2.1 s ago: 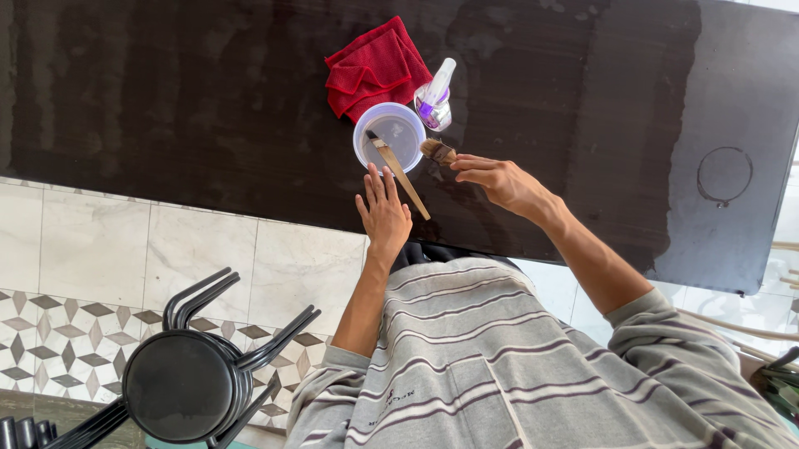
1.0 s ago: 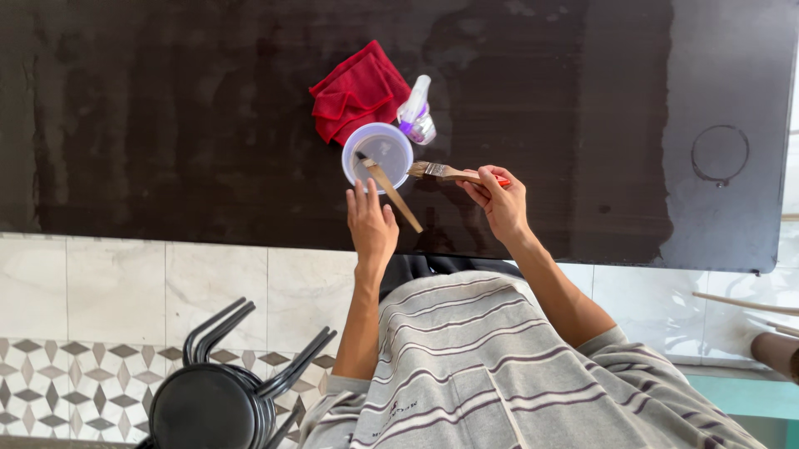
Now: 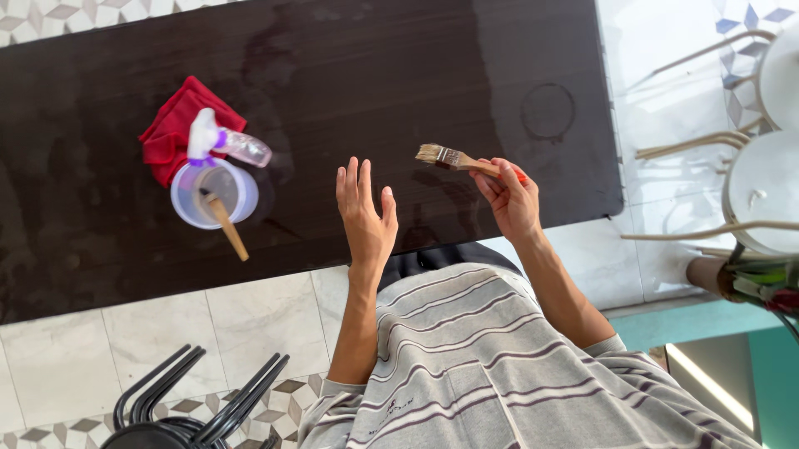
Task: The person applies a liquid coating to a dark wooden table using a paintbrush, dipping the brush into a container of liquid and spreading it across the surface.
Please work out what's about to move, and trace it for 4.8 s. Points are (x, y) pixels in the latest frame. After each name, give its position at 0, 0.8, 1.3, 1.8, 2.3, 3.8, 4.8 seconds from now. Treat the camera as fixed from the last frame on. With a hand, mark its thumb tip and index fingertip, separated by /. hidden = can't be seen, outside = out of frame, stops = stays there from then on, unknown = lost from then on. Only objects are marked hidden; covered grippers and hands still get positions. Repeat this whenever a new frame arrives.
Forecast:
red-handled paintbrush: (467, 162) (566, 201) (574, 221) (539, 231) (532, 233) (549, 196) (551, 172)
left hand: (387, 189)/(367, 162) (449, 205)/(443, 175) (473, 212)/(467, 187) (497, 213)/(492, 186) (493, 212)/(487, 186) (509, 200)/(502, 175) (506, 192)/(496, 169)
right hand: (508, 161)/(493, 161) (598, 220)/(589, 214) (586, 232)/(583, 223) (534, 254)/(532, 239) (530, 255)/(528, 241) (544, 219)/(542, 206) (546, 193)/(545, 182)

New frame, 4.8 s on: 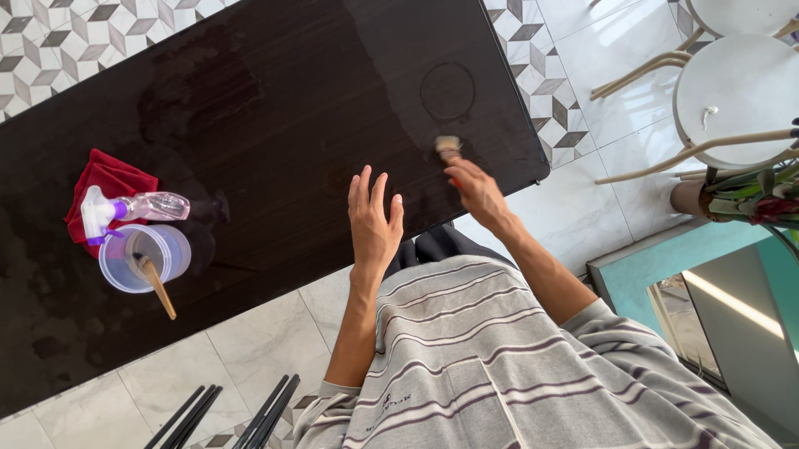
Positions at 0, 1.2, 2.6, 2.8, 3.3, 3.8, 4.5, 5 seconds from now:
red-handled paintbrush: (452, 158) (440, 152) (446, 126) (421, 123) (471, 116) (460, 120) (458, 120) (435, 125)
left hand: (399, 196)/(385, 175) (405, 191)/(389, 171) (382, 192)/(366, 174) (379, 191)/(363, 173) (370, 192)/(357, 173) (377, 187)/(363, 169) (391, 175)/(376, 157) (393, 177)/(377, 160)
right hand: (453, 181)/(448, 170) (449, 175)/(440, 163) (454, 141)/(446, 134) (425, 141)/(419, 131) (488, 112)/(487, 110) (475, 108)/(466, 116) (469, 108)/(461, 115) (444, 115)/(439, 121)

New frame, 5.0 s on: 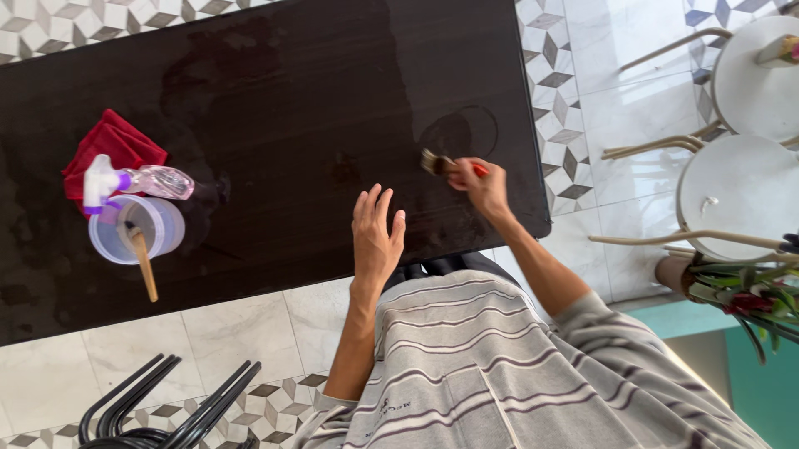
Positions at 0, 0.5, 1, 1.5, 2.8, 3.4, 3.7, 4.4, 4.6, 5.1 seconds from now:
red-handled paintbrush: (452, 167) (454, 157) (474, 178) (476, 173) (462, 125) (444, 127) (451, 139) (455, 116) (437, 143) (423, 123)
left hand: (402, 214)/(389, 193) (399, 215)/(387, 195) (410, 214)/(400, 192) (416, 210)/(406, 188) (433, 200)/(418, 181) (420, 204)/(405, 186) (406, 201)/(391, 182) (405, 198)/(391, 178) (402, 198)/(389, 178) (388, 194)/(376, 175)
right hand: (463, 160)/(456, 163) (462, 151)/(456, 155) (481, 174)/(477, 173) (479, 176)/(480, 171) (462, 131)/(462, 125) (446, 135)/(443, 126) (453, 139)/(453, 136) (454, 123)/(454, 114) (440, 149)/(439, 142) (422, 138)/(422, 123)

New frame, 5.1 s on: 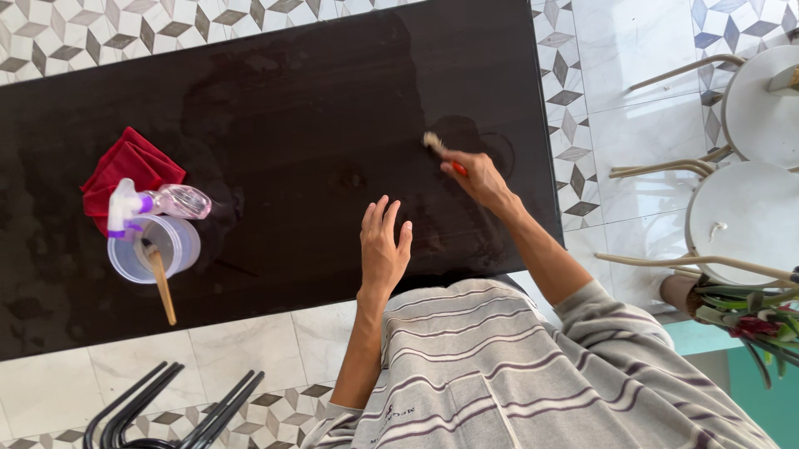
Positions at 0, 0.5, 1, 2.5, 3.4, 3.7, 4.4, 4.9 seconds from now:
red-handled paintbrush: (443, 153) (449, 135) (455, 123) (469, 116) (485, 176) (474, 184) (483, 230) (499, 240)
left hand: (408, 224)/(396, 204) (399, 218)/(388, 198) (414, 215)/(401, 196) (440, 216)/(424, 199) (451, 265)/(433, 249) (459, 283)/(441, 267) (462, 294)/(443, 279) (492, 298)/(469, 288)
right hand: (442, 168)/(442, 153) (447, 146)/(448, 137) (454, 131)/(453, 123) (470, 119)/(468, 115) (490, 178)/(486, 172) (478, 194)/(473, 183) (490, 234)/(483, 226) (509, 247)/(497, 238)

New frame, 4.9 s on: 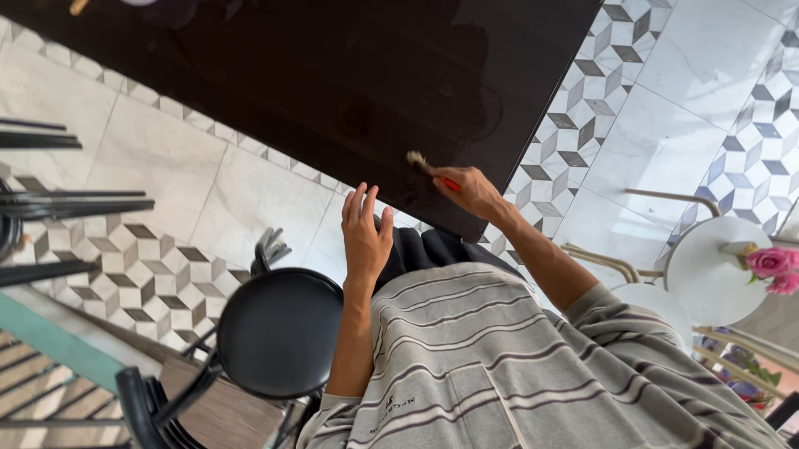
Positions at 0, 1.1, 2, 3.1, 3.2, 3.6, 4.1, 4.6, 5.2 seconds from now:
red-handled paintbrush: (431, 172) (413, 207) (416, 197) (440, 202) (439, 210) (462, 189) (465, 202) (470, 216) (485, 217)
left hand: (389, 210)/(375, 189) (388, 245)/(367, 233) (394, 266)/(373, 254) (395, 248)/(375, 230) (392, 244)/(373, 227) (393, 240)/(376, 222) (424, 235)/(403, 223) (439, 248)/(416, 243) (470, 265)/(446, 263)
right hand: (435, 183)/(430, 171) (419, 216)/(412, 206) (426, 202)/(420, 195) (444, 210)/(439, 201) (444, 219)/(440, 209) (465, 192)/(463, 187) (468, 204)/(465, 198) (475, 217)/(469, 213) (490, 219)/(483, 216)

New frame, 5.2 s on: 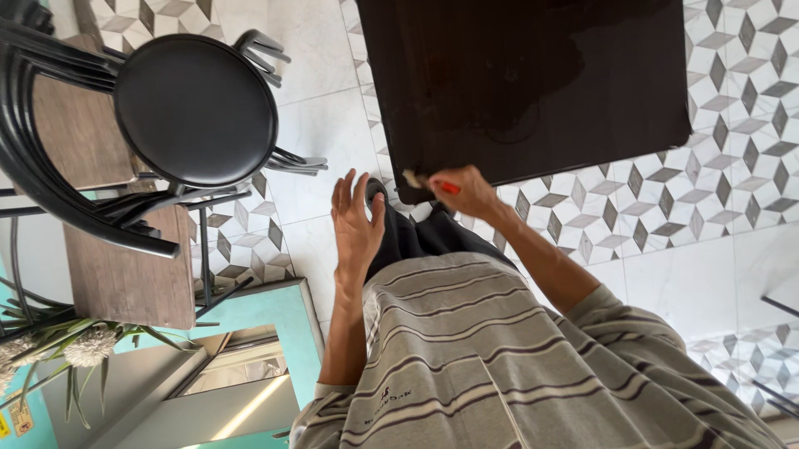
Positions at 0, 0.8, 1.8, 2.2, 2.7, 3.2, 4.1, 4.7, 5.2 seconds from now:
red-handled paintbrush: (429, 183) (417, 134) (456, 143) (464, 157) (484, 150) (500, 141) (508, 158) (556, 146) (563, 146)
left hand: (379, 196)/(365, 175) (357, 191)/(342, 168) (370, 177)/(359, 152) (394, 178)/(381, 154) (409, 176)/(395, 153) (422, 175)/(408, 153) (452, 166)/(439, 144) (478, 172)/(464, 152) (483, 179)/(467, 158)
right hand: (431, 188)/(429, 181) (417, 140)/(416, 134) (460, 151)/(458, 144) (467, 161)/(464, 157) (488, 154)/(484, 150) (502, 147)/(498, 143) (511, 166)/(506, 159) (556, 151)/(554, 146) (565, 149)/(562, 142)

